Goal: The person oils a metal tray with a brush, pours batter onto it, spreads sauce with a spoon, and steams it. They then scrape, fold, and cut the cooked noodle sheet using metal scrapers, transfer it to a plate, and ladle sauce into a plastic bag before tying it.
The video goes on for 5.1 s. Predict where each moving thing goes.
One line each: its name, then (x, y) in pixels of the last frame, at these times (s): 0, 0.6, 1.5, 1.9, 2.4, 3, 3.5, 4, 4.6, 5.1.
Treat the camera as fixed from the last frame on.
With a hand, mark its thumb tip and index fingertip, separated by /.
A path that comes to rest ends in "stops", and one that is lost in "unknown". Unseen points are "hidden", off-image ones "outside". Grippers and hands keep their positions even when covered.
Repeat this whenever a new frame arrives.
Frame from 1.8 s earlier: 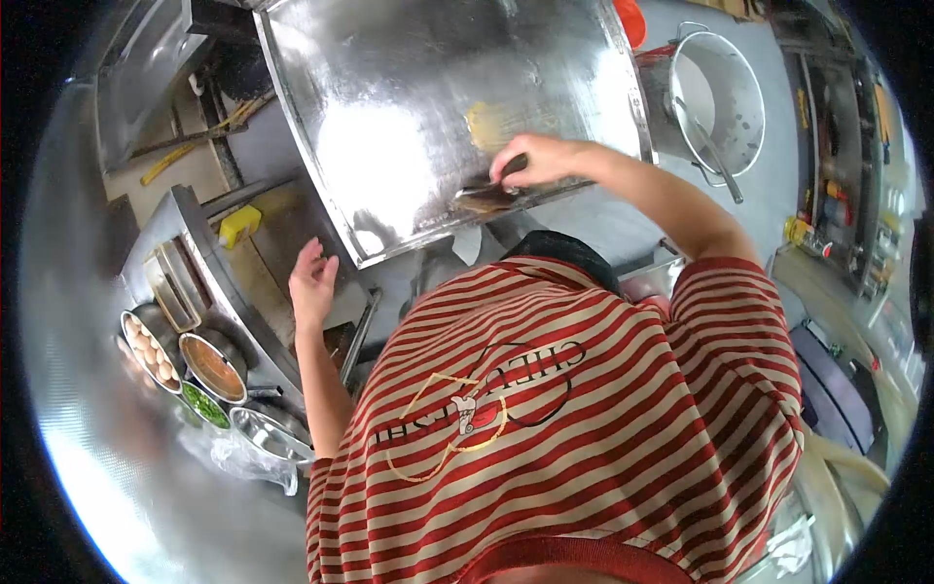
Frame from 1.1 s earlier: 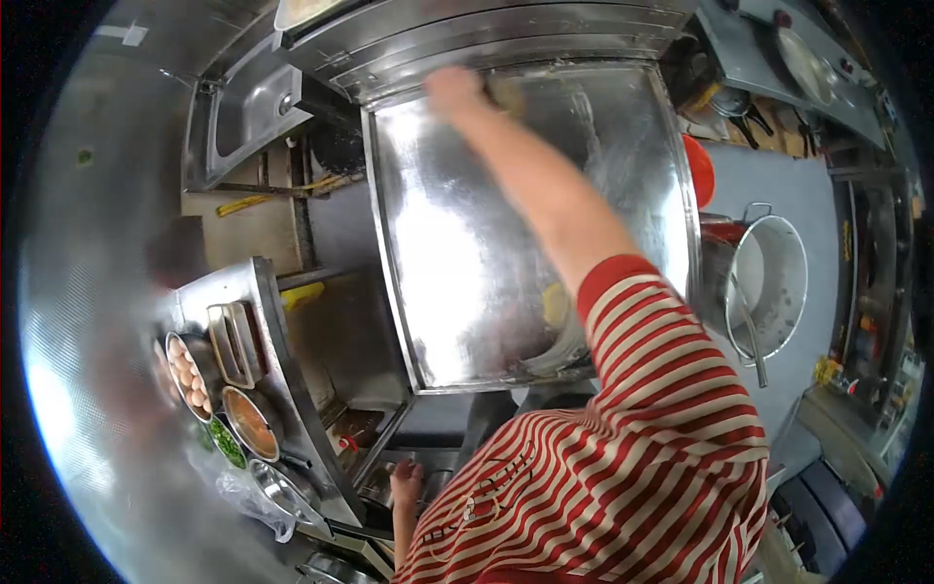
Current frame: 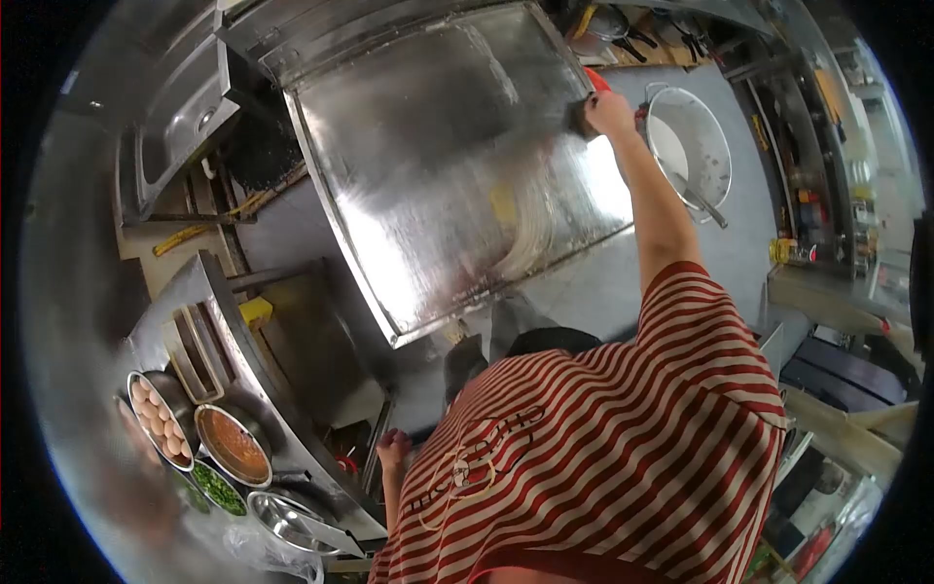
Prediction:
oil brush with dark handle: (582, 118) (606, 197) (536, 152) (402, 301) (487, 116) (180, 365) (187, 373) stops
long metal ladle: (696, 197) (696, 197) (696, 197) (696, 197) (696, 197) (696, 197) (696, 197) (689, 181) (735, 181) (773, 221)
left hand: (399, 431)/(397, 426) (381, 412)/(381, 408) (405, 405)/(403, 403) (431, 425)/(430, 424) (414, 424)/(411, 420) (392, 453)/(392, 449) (404, 453)/(403, 449) (405, 426)/(404, 427) (465, 358)/(460, 357) (387, 323)/(387, 321)
right hand: (586, 101)/(594, 106) (610, 196)/(612, 192) (545, 170)/(547, 168) (405, 328)/(407, 320) (497, 139)/(498, 130) (188, 355)/(188, 346) (234, 351)/(233, 311) (692, 188)/(692, 187) (733, 213)/(732, 197) (757, 257)/(760, 236)

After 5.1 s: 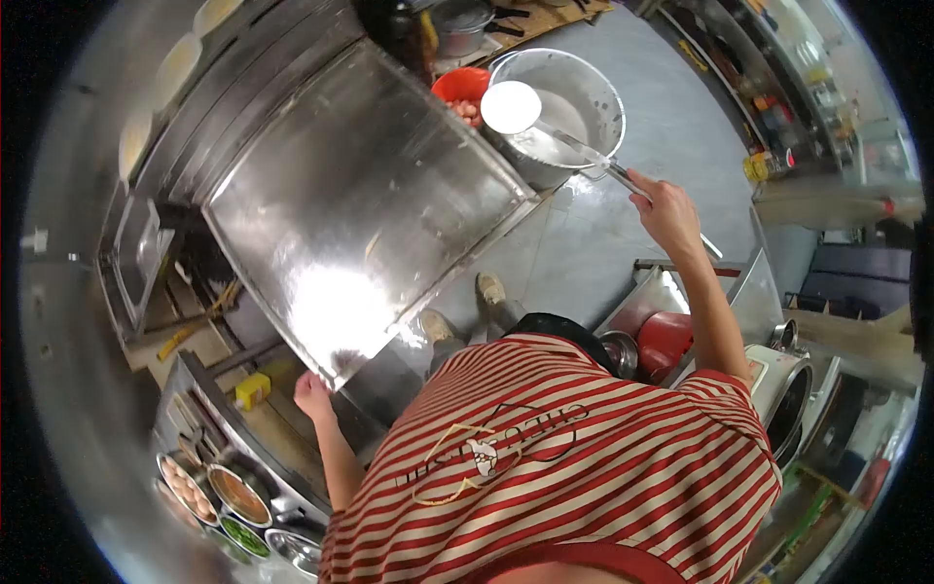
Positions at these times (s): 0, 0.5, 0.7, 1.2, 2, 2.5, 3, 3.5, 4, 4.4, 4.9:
large metal steaming tray: (362, 204) (362, 204) (359, 216) (338, 240) (301, 270) (334, 271) (316, 282) (327, 246) (255, 266) (318, 263) (266, 209)
long metal ladle: (587, 152) (513, 196) (564, 157) (575, 144) stops
left hand: (314, 374)/(315, 372) (299, 357)/(291, 358) (308, 355)/(304, 355) (292, 378)/(291, 379) (215, 401)/(236, 396) (215, 400)/(244, 393) (217, 418)/(245, 402) (244, 400)/(266, 385) (165, 423)/(180, 405) (229, 411)/(252, 400) (205, 395)/(222, 378)
right hand: (636, 198)/(631, 171) (569, 243)/(562, 221) (608, 205)/(610, 190) (501, 166)/(510, 165) (416, 157)/(425, 173) (398, 141)/(395, 168) (428, 146)/(423, 174) (465, 134)/(468, 151) (412, 158)/(428, 179) (400, 118)/(396, 146) (478, 106)/(480, 130)

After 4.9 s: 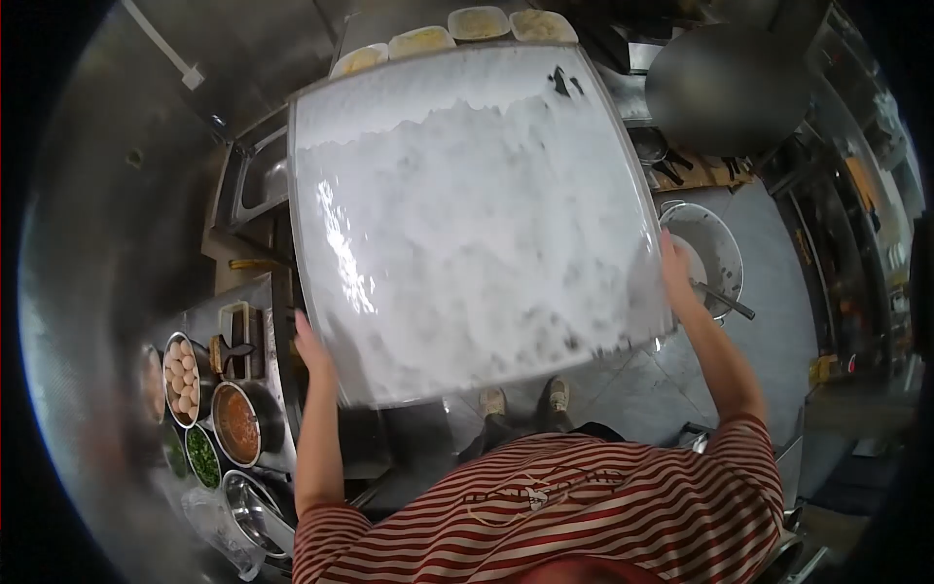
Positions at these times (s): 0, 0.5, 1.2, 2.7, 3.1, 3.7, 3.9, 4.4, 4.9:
large metal steaming tray: (470, 219) (486, 257) (476, 286) stops
steel bowl of meat sauce: (236, 423) (236, 423) (236, 423) (371, 357) (371, 362) (391, 360) (390, 361) (367, 381) (358, 390)
metal spoon: hidden hidden hidden (444, 345) (496, 340) (426, 364) (437, 371) (529, 324) (507, 344)
left hand: (301, 324)/(323, 323) (336, 320)/(351, 332) (371, 459)/(351, 451) (356, 394)/(350, 375) (352, 399)/(345, 379) (370, 395)/(364, 375) (369, 396)/(362, 375) (347, 418)/(340, 397) (343, 427)/(334, 409)
right hand: (666, 238)/(655, 256) (645, 266)/(638, 288) (563, 256)/(568, 245) (490, 360)/(490, 362) (527, 358)/(523, 359) (462, 374)/(464, 369) (475, 376)/(473, 381) (557, 344)/(556, 346) (534, 355)/(530, 358)

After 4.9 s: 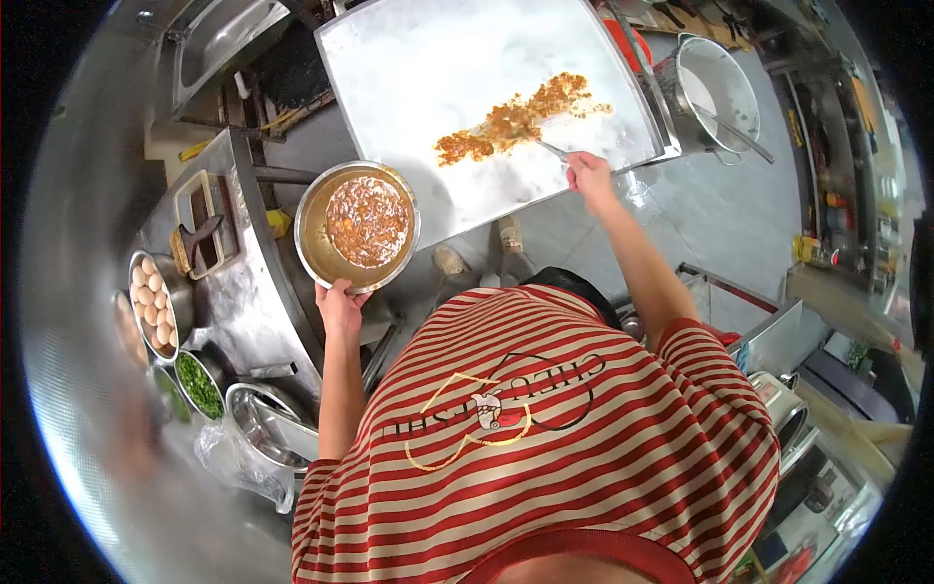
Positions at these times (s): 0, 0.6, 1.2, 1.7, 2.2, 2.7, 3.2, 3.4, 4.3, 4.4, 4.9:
large metal steaming tray: (485, 102) (485, 102) (485, 102) (485, 102) (485, 102) (485, 102) (486, 64) (485, 66) (485, 25) outside hidden
steel bowl of meat sauce: (358, 226) (359, 232) (364, 239) (265, 323) (212, 363) (241, 332) stops
metal spoon: (540, 142) (560, 143) (496, 112) (496, 126) (224, 333) (227, 338) hidden hidden hidden hidden hidden
left hand: (347, 278)/(331, 260) (349, 284)/(334, 265) (355, 294)/(339, 273) (303, 350)/(287, 341) (258, 370)/(267, 367) (189, 390)/(197, 386) (390, 183)/(408, 192) (382, 179)/(394, 195) (309, 126)/(333, 133) (303, 60)/(322, 75) (409, 102)/(407, 108)
right hand: (569, 157)/(563, 161) (589, 168)/(582, 173) (531, 132)/(528, 134) (548, 137)/(545, 144) (241, 305)/(241, 300) (371, 179)/(374, 180) (658, 83)/(669, 90) (650, 67)/(660, 84) (675, 45)/(663, 65) (662, 5)/(650, 21) (646, 53)/(645, 51)

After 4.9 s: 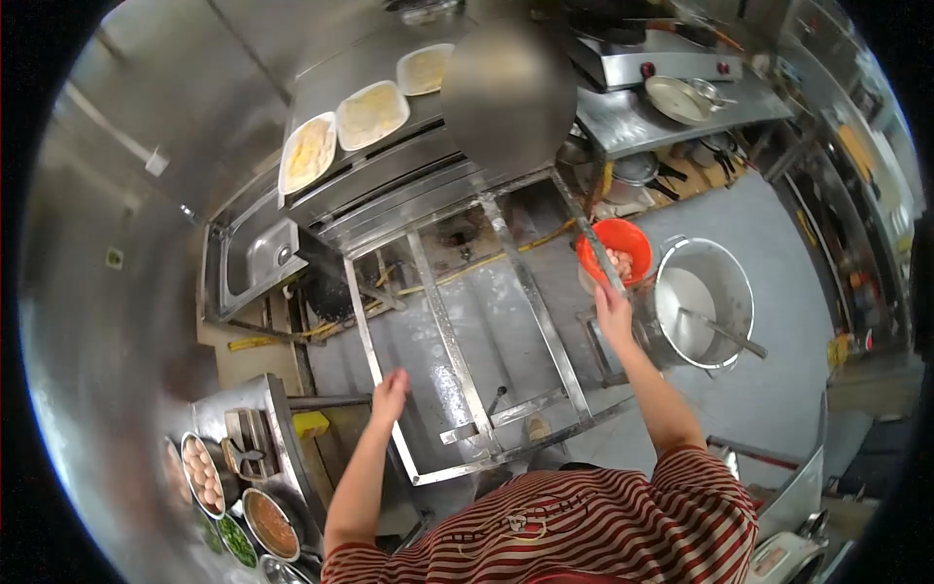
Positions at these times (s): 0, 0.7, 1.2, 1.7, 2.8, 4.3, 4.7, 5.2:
light blue cloth: hidden (744, 549) (744, 549) (744, 549) (807, 493) outside stops
left hand: (400, 372)/(402, 373) (450, 316)/(442, 306) (418, 202)/(401, 177) (513, 253)/(514, 251) (825, 486)/(815, 499) (825, 491)/(819, 491) (799, 525)/(792, 527) outside
right hand: (600, 291)/(602, 284) (663, 476)/(660, 471) (674, 465)/(673, 468) (711, 511)/(719, 510) (826, 495)/(820, 496) outside outside outside

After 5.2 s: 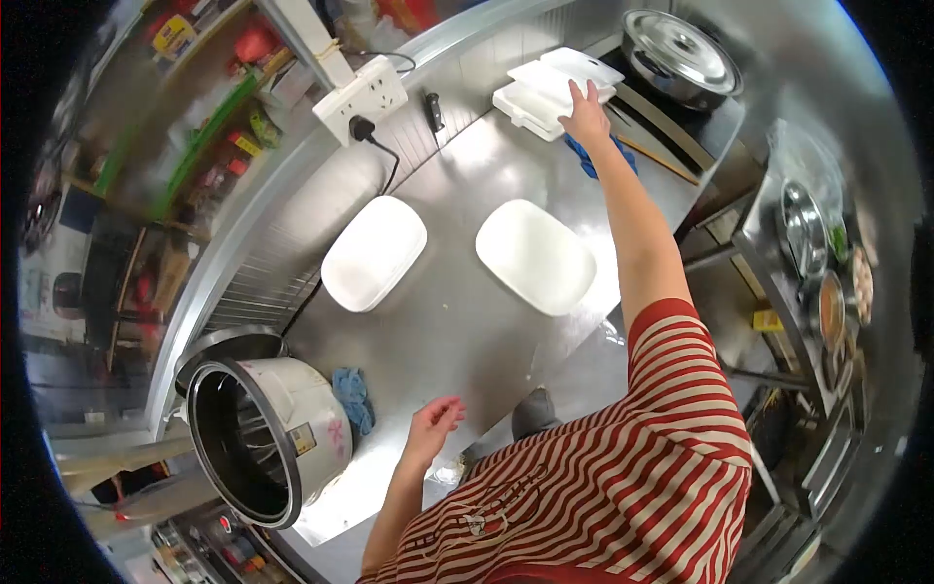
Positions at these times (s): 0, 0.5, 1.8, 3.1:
white foam takeout box: (558, 88) (454, 323) (414, 395) (414, 395)
white foam takeout box: hidden (553, 84) (499, 233) outside
left hand: (454, 407)/(457, 400) (437, 368)/(428, 354) (538, 319)/(527, 302) outside
right hand: (568, 118)/(573, 90) (507, 314)/(492, 296) (534, 292)/(517, 280) unknown

